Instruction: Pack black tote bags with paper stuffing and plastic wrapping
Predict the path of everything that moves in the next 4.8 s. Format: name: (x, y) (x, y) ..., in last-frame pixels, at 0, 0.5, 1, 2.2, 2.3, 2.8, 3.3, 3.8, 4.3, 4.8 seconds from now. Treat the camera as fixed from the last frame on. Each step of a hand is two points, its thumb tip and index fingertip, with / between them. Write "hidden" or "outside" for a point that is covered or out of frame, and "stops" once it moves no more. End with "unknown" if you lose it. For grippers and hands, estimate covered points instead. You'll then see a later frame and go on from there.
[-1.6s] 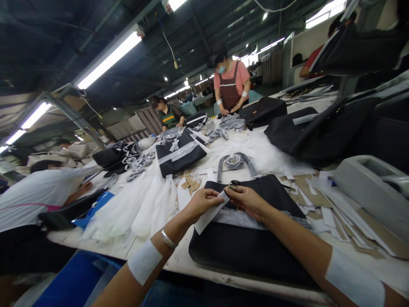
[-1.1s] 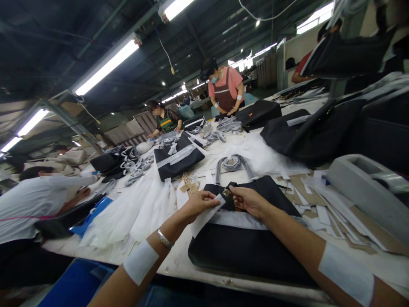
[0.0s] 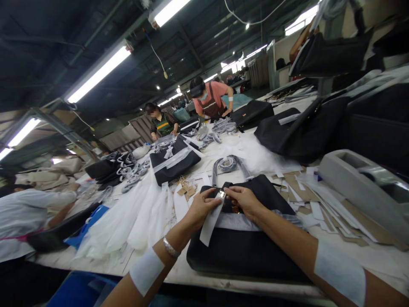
narrow translucent strap sleeve: (212, 220) (214, 224) (212, 217) (215, 217) (215, 217) (219, 219) (218, 215) (220, 212) (223, 212) (223, 209)
left hand: (223, 199)/(216, 189) (227, 202)/(221, 191) (226, 195)/(219, 185) (229, 194)/(220, 186) (229, 194)/(220, 184) (230, 194)/(222, 185) (229, 192)/(221, 182) (227, 187)/(224, 182) (226, 185)/(225, 184) (227, 182)/(226, 176)
right hand: (223, 189)/(224, 192) (223, 187)/(225, 191) (224, 187)/(226, 193) (228, 184)/(229, 189) (228, 184)/(229, 189) (229, 183)/(229, 188) (227, 184)/(229, 190) (230, 186)/(229, 182) (231, 185)/(224, 186) (230, 185)/(226, 188)

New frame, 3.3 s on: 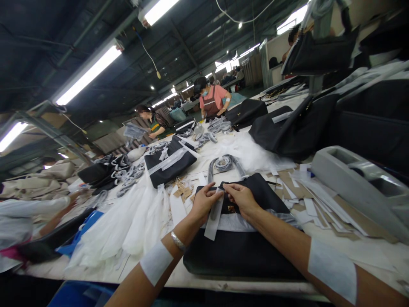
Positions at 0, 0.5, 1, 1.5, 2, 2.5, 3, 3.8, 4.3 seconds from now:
black tote bag: (240, 232) (242, 232) (246, 232) (243, 225) (237, 220) (236, 215) (237, 216) (233, 214) (232, 216)
narrow translucent strap sleeve: (215, 216) (217, 212) (222, 213) (222, 213) (231, 207) (235, 194) (230, 185) (224, 170) (229, 170)
left hand: (225, 192)/(217, 182) (223, 187)/(220, 183) (222, 185)/(221, 184) (223, 182)/(221, 176) (213, 188)/(220, 178) (222, 179)/(228, 174) (223, 177)/(228, 177) (221, 165)/(222, 164) (225, 168)/(227, 168)
right hand: (223, 185)/(225, 190) (226, 186)/(225, 182) (227, 184)/(220, 186) (226, 185)/(222, 188) (228, 182)/(223, 181) (228, 177)/(222, 179) (228, 177)/(224, 179) (221, 168)/(222, 174) (217, 158)/(216, 160)

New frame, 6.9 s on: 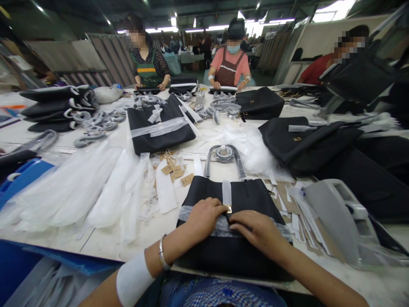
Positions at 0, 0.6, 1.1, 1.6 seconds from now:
black tote bag: (231, 226) (234, 226) (233, 228) (241, 229)
left hand: (220, 214)/(228, 211) (223, 252)/(222, 223) (219, 237)/(225, 230) (216, 235)/(227, 230)
right hand: (232, 227)/(229, 224) (244, 245)/(233, 219) (255, 235)/(239, 227) (265, 241)/(251, 231)

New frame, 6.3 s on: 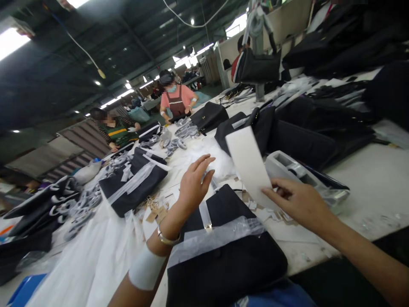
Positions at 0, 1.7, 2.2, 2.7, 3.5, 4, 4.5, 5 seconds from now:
black tote bag: (224, 247) (219, 229) (218, 231) (218, 231) (218, 231) (218, 228) (213, 232) (214, 231)
white foam sheet: (249, 166) hidden (231, 187) (240, 194) (237, 190) (241, 196) (247, 204) (250, 209)
left hand: (214, 172)/(217, 160) (219, 186)/(223, 184) (219, 185)/(221, 185) (221, 186)/(223, 185) (222, 186)/(225, 186) (223, 188)/(226, 184) (253, 209)/(249, 207) (249, 199)/(246, 203)

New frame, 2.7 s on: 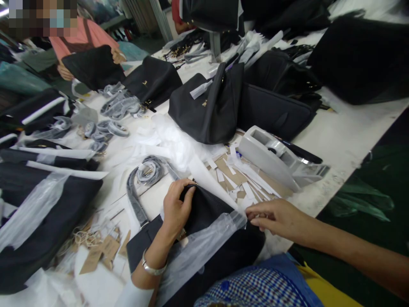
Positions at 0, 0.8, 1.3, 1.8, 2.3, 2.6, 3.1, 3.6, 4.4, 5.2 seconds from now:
black tote bag: (199, 243) (199, 241) (199, 240) (195, 245) (195, 242) (196, 242) (200, 243) (198, 240) (198, 236) (192, 233)
white foam sheet: (217, 189) (214, 185) (219, 191) (231, 204) (235, 209) (236, 210) (227, 201) (218, 196) (232, 214) (233, 214)
left hand: (193, 187)/(195, 185) (194, 187)/(198, 186) (196, 192)/(200, 185) (241, 210)/(235, 209) (233, 198)/(231, 205) (233, 200)/(231, 205) (217, 194)/(217, 189) (198, 171)/(201, 172) (219, 204)/(223, 198) (219, 211)/(222, 205)
right hand: (252, 222)/(246, 223) (245, 223)/(245, 233) (255, 224)/(250, 227) (249, 222)/(238, 216) (256, 217)/(242, 218) (255, 220)/(242, 220) (254, 223)/(247, 231) (243, 219)/(243, 229) (257, 218)/(246, 221) (248, 204)/(245, 199)

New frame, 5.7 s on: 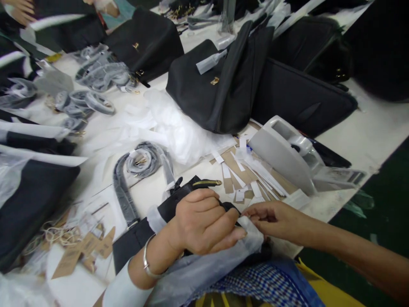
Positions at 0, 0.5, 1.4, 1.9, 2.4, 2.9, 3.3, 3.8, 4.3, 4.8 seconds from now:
black tote bag: (185, 243) (192, 258) (192, 289) (192, 289) (192, 289) (192, 289) (192, 286) (189, 306) outside outside
white foam sheet: (246, 229) (246, 217) hidden hidden hidden hidden hidden hidden hidden hidden
white foam sheet: (72, 281) (72, 281) (72, 281) (72, 281) (72, 281) (72, 281) (71, 287) (56, 293) outside (36, 272)
left hand: (239, 225)/(238, 214) (237, 195)/(233, 188) outside outside outside outside outside outside outside outside
right hand: (248, 222)/(243, 226) (260, 244)/(251, 214) unknown

